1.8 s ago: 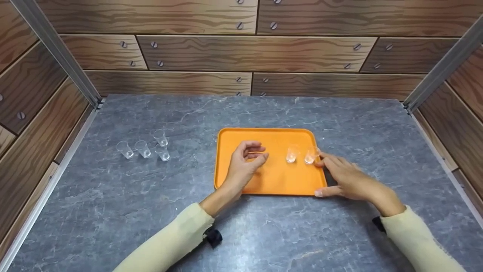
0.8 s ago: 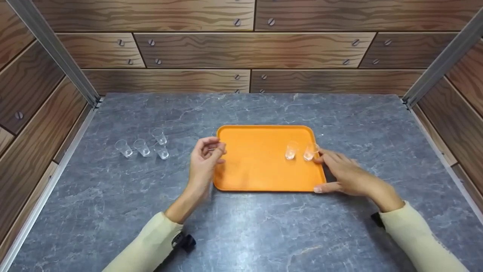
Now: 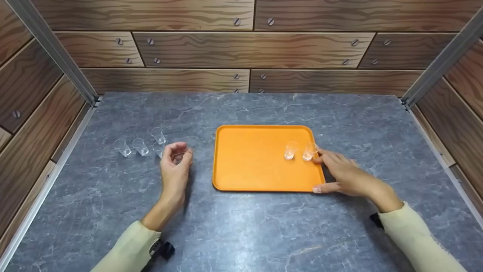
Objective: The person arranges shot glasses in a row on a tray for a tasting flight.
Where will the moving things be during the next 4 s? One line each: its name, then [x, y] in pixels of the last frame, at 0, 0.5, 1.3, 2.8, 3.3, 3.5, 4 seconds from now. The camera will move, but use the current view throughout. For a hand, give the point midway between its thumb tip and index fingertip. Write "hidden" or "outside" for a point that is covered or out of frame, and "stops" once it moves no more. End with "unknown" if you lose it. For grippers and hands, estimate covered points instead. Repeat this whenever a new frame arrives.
left hand: [198, 152] [180, 156] [169, 152] [170, 149] stops

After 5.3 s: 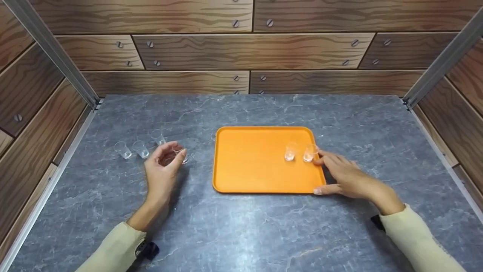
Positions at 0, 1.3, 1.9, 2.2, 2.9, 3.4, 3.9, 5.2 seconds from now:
clear shot glass: [181, 155] [207, 154] [222, 153] [231, 153] [253, 151] [258, 151] [265, 151] [271, 151]
left hand: [190, 151] [216, 151] [232, 151] [241, 150] [262, 150] [268, 151] [274, 151] [280, 152]

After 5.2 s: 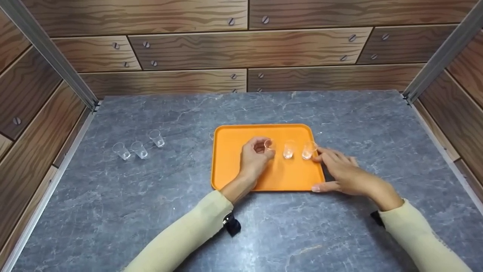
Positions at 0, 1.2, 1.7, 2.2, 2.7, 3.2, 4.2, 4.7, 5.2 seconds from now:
left hand: [278, 150] [273, 151] [266, 154] [254, 153] [231, 156] [208, 159] [160, 161] [137, 162] [124, 160]

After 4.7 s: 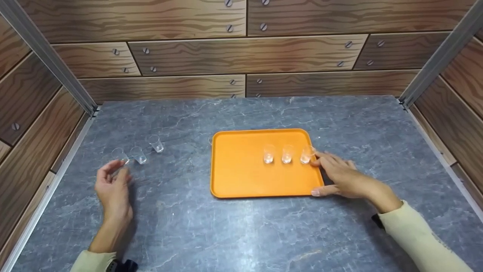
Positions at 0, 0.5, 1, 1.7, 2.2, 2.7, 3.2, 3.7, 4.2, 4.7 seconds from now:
clear shot glass: [121, 156] [121, 156] [121, 156] [121, 156] [122, 158] [116, 164] [118, 165] [124, 165] [143, 165] [156, 162]
left hand: [136, 167] [123, 166] [120, 161] [127, 155] [131, 157] [126, 162] [127, 162] [133, 163] [153, 162] [163, 158]

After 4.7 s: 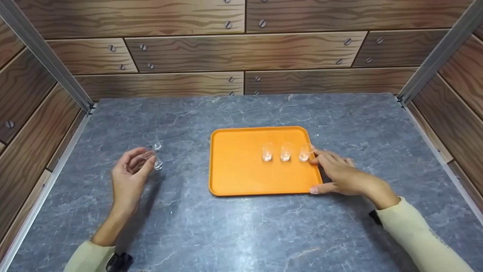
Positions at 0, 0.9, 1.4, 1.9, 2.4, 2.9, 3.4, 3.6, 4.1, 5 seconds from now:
clear shot glass: [154, 160] [175, 160] [192, 158] [209, 154] [221, 153] [232, 153] [241, 153] [244, 154] [247, 153] [249, 153]
left hand: [161, 156] [184, 157] [200, 154] [217, 151] [230, 151] [241, 152] [251, 153] [253, 154] [256, 153] [260, 153]

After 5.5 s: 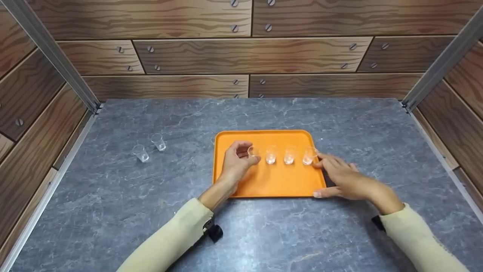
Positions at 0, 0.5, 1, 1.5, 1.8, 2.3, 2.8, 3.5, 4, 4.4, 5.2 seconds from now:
left hand: [263, 155] [259, 153] [253, 152] [242, 152] [235, 152] [223, 155] [206, 159] [174, 162] [148, 166] [143, 161] [147, 156]

